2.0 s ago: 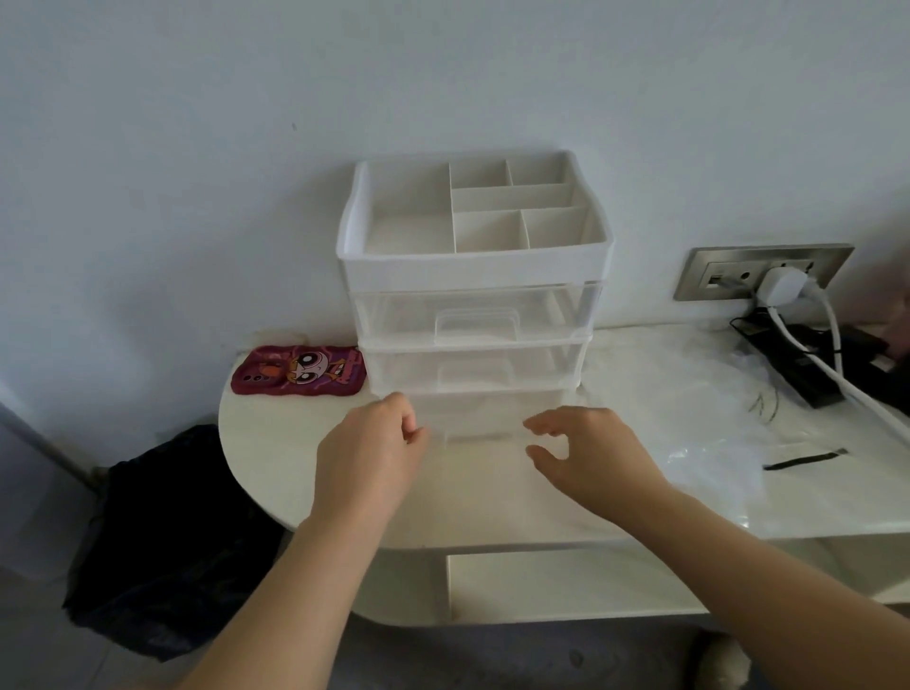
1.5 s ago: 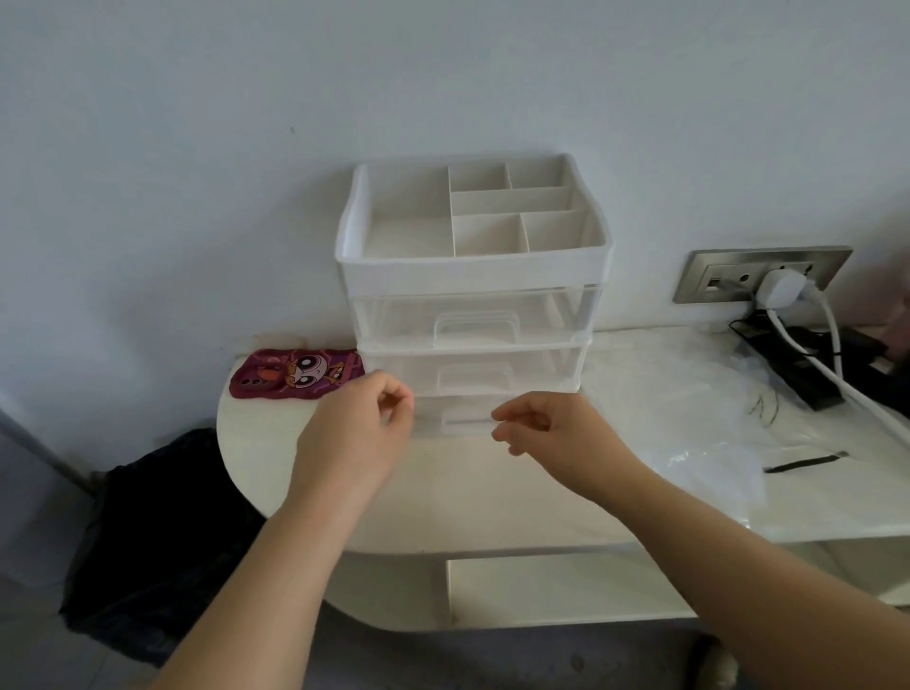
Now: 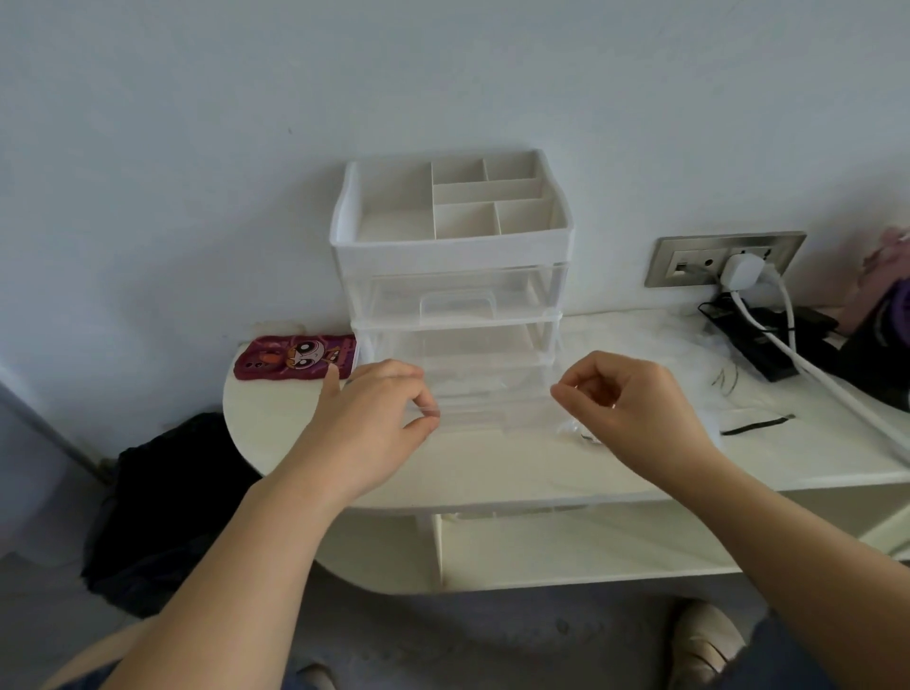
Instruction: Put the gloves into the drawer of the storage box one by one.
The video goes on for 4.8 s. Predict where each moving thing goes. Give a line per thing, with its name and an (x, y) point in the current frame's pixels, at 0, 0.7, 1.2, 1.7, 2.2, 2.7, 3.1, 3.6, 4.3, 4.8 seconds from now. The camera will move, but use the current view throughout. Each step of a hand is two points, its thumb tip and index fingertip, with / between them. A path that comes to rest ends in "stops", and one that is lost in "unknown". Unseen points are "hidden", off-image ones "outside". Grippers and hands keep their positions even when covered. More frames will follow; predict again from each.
clear disposable glove: (626, 420) (625, 422) (636, 428) (612, 359) (437, 374) (433, 367) (440, 367) (460, 381) (452, 374) (438, 370)
left hand: (438, 409)/(436, 414) (516, 387)/(523, 380) (516, 394)/(520, 400) (524, 340)/(522, 337) (401, 335)/(412, 359) (415, 335)/(411, 332) (408, 331)/(421, 312) (468, 417)/(473, 381) (464, 414)/(468, 355) (422, 392)/(409, 404)
right hand: (552, 387)/(563, 400) (636, 424)/(624, 403) (645, 408)/(643, 426) (608, 276)/(614, 294) (449, 334)/(459, 381) (450, 324)/(437, 383) (467, 362)/(483, 388) (451, 348)/(471, 386) (456, 406)/(452, 348) (451, 391)/(455, 411)

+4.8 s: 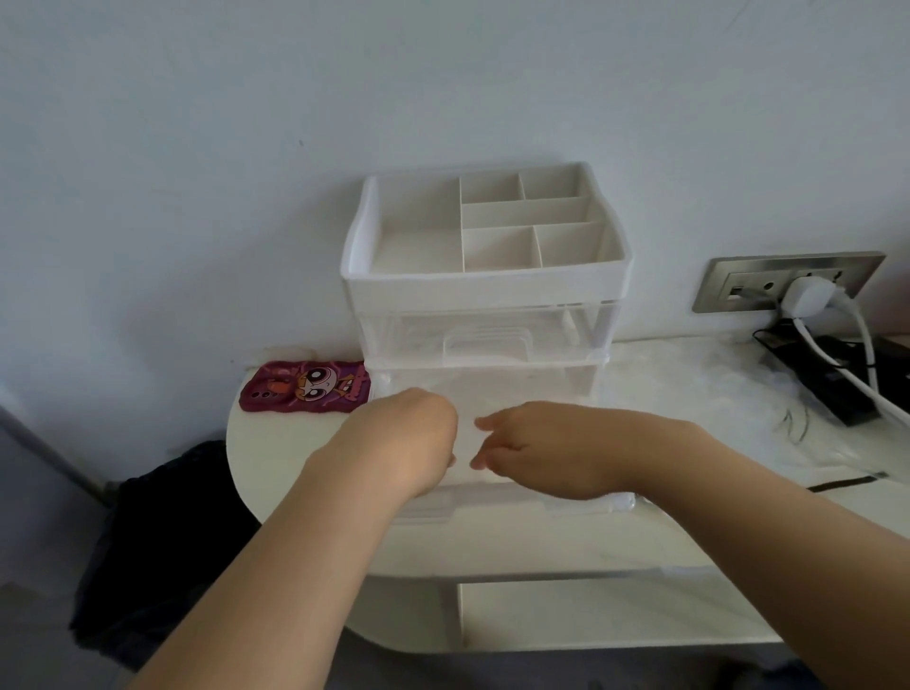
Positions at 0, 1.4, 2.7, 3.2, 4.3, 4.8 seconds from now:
clear disposable glove: (472, 434) (536, 455) (536, 455) (536, 455) (536, 455) hidden
clear disposable glove: hidden (687, 480) (763, 594) (784, 568) (599, 292) (424, 444)
clear disposable glove: hidden hidden (771, 615) (798, 599) (367, 478) (306, 576)
clear disposable glove: hidden hidden (776, 628) (803, 615) (358, 496) (282, 605)
left hand: (447, 443)/(432, 456) (586, 513)/(561, 438) (707, 532)/(683, 527) (794, 454)/(779, 434) (336, 327)/(374, 364) (370, 411)/(396, 443)
right hand: (482, 447)/(485, 464) (693, 508)/(681, 444) (650, 499)/(689, 504) (688, 415)/(676, 436) (537, 190)/(547, 205) (397, 342)/(407, 400)

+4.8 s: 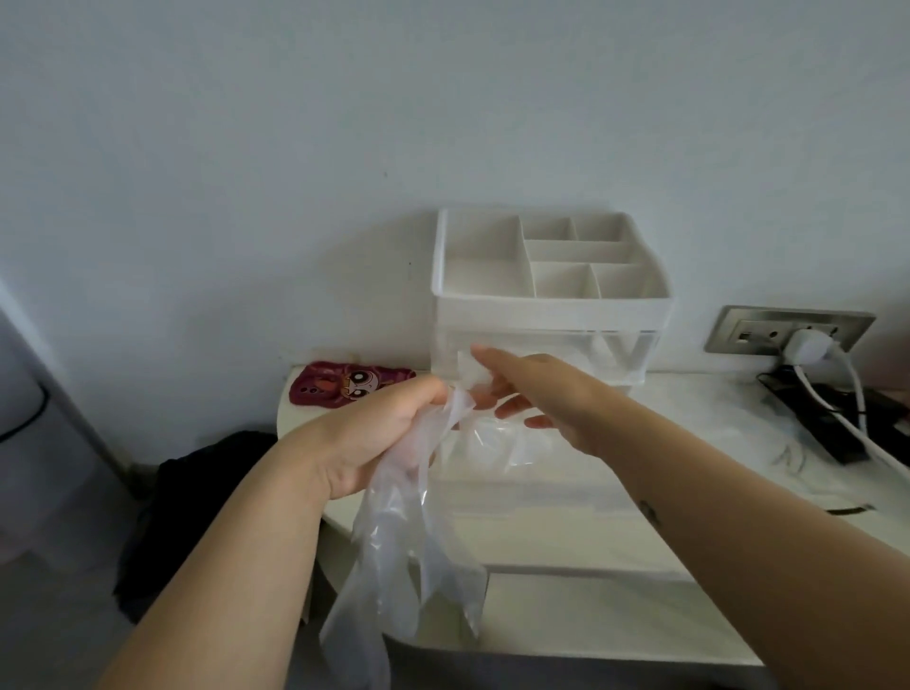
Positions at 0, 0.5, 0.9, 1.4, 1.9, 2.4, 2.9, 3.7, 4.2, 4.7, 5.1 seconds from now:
clear disposable glove: (491, 434) (503, 407) (542, 370) (535, 423) (517, 441) (527, 431) hidden hidden hidden hidden hidden
clear disposable glove: (405, 526) (445, 488) (432, 504) (412, 517) (429, 510) (432, 460) (503, 436) (508, 423) (493, 405) (496, 429) (547, 448)
clear disposable glove: (387, 548) (439, 517) (425, 533) (390, 537) (410, 530) (420, 495) (474, 507) (436, 526) (430, 529) (441, 508) (461, 540)
left hand: (458, 400)/(483, 426) (437, 327)/(489, 350) (432, 339)/(478, 376) (498, 414)/(472, 454) (492, 397)/(480, 416) (454, 353)/(472, 379) (485, 325)/(504, 351) (443, 370)/(444, 418) (438, 387)/(418, 416) (443, 383)/(425, 413) (504, 416)/(495, 459)
right hand: (469, 348)/(468, 399) (495, 455)/(502, 358) (604, 365)/(598, 365) (583, 412)/(588, 434) (494, 470)/(488, 393) (549, 420)/(558, 431) (488, 442)/(504, 385) (548, 377)/(552, 391) (525, 401)/(520, 390) (485, 462)/(493, 403) (508, 435)/(500, 403)

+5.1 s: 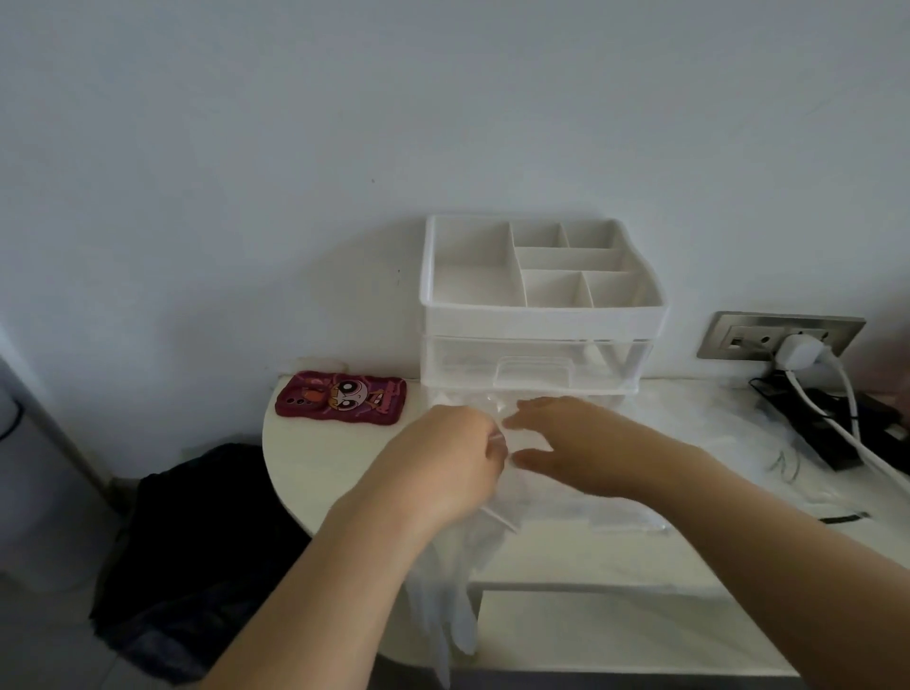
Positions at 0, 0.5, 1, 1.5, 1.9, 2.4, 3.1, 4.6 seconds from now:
clear disposable glove: (540, 462) (538, 452) (569, 468) hidden hidden hidden hidden hidden
clear disposable glove: (452, 562) (482, 566) (484, 501) (537, 419) (562, 408) (550, 404) (516, 442) (590, 465)
left hand: (496, 430)/(487, 475) (511, 444)/(482, 481) (527, 364)/(530, 397) (449, 303)/(456, 307) (454, 338)/(482, 338) (479, 402)/(494, 376) (466, 439)/(462, 433) (560, 443)/(568, 437)
right hand: (500, 448)/(492, 414) (534, 451)/(537, 493) (533, 402)/(502, 388) (567, 392)/(573, 410) (583, 384)/(589, 397) (605, 374)/(617, 384) (528, 474)/(521, 418) (714, 509)/(705, 459)

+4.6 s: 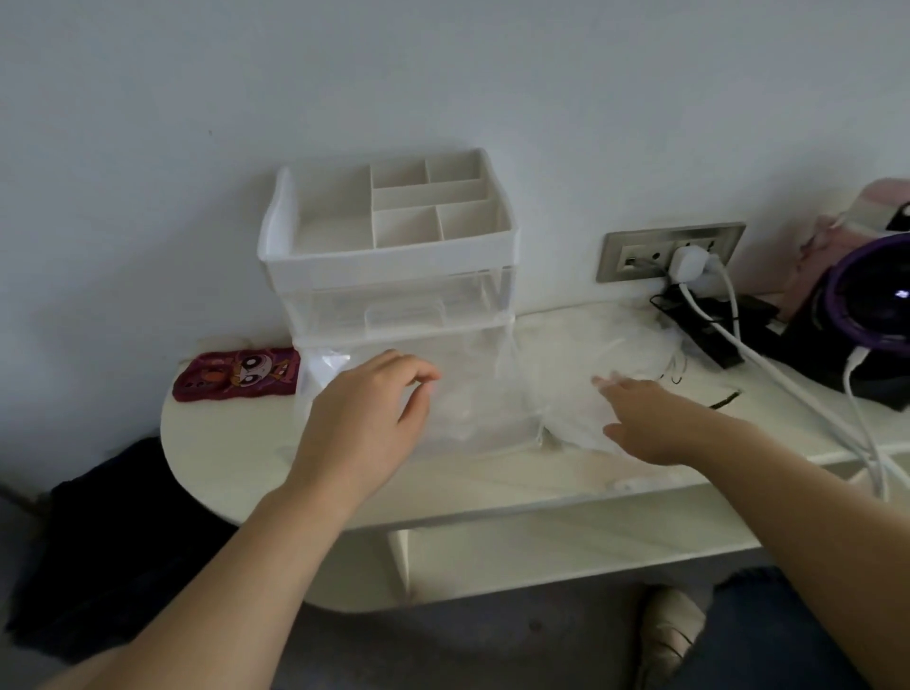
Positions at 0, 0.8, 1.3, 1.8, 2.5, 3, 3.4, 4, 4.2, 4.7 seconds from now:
clear disposable glove: (597, 413) (613, 436) (486, 416) (403, 354) (408, 370) (422, 399) (425, 398) (442, 383) stops
clear disposable glove: hidden hidden hidden hidden hidden hidden hidden hidden (599, 420) (597, 394)
left hand: (425, 381)/(438, 375) (431, 379)/(446, 371) (477, 328)/(505, 328) (363, 334)/(396, 326) (372, 345)/(394, 335) (409, 430)/(397, 378) (400, 436)/(396, 379) (443, 386)/(449, 400) (472, 409)/(445, 438) (458, 409)/(458, 420)
right hand: (603, 423)/(599, 378) (598, 407)/(606, 431) (486, 306)/(464, 341) (403, 388)/(378, 382) (407, 393)/(423, 424) (418, 419)/(433, 364) (433, 398)/(432, 368) (573, 369)/(585, 390) (615, 410)/(611, 413) (609, 418)/(576, 346)

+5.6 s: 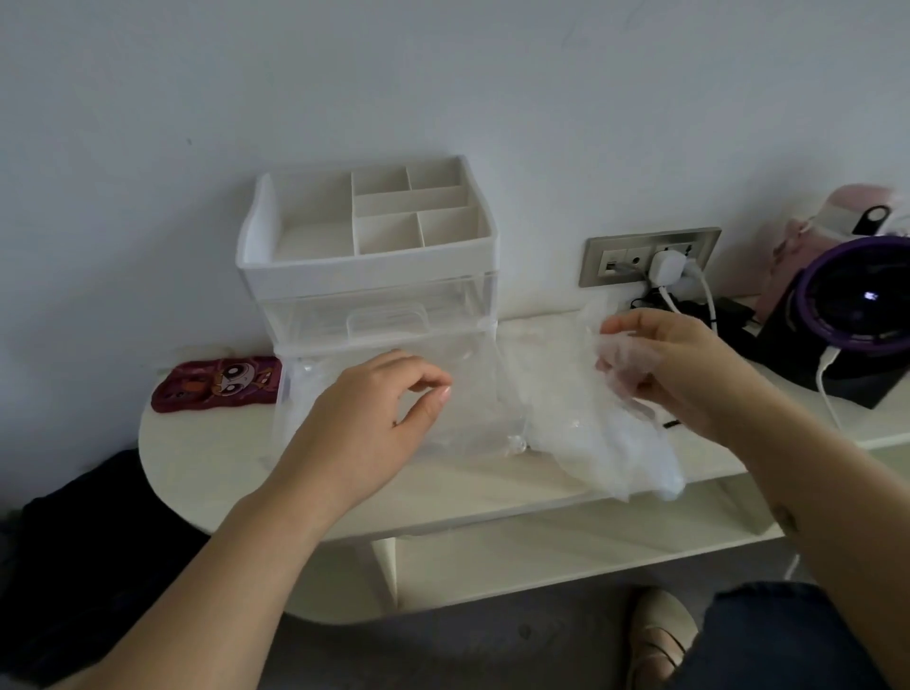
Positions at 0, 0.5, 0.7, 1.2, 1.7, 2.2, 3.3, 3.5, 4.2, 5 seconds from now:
clear disposable glove: (611, 413) (395, 335) (369, 360) (373, 392) (409, 403) (407, 405) (409, 397) (424, 395) (424, 395) hidden
clear disposable glove: hidden hidden hidden hidden hidden hidden hidden (574, 423) (586, 436) (518, 392)
left hand: (449, 386)/(458, 385) (355, 285)/(418, 316) (358, 337)/(383, 341) (331, 351)/(325, 323) (395, 430)/(399, 388) (392, 426)/(375, 388) (366, 419)/(347, 403) (389, 377)/(399, 362) (419, 424)/(432, 365) (457, 317)/(483, 313)
right hand: (604, 360)/(593, 339) (385, 335)/(366, 349) (402, 351)/(371, 351) (395, 439)/(383, 365) (396, 434)/(408, 388) (393, 416)/(405, 376) (438, 401)/(420, 364) (525, 340)/(527, 349) (572, 427)/(562, 409) (497, 322)/(494, 343)

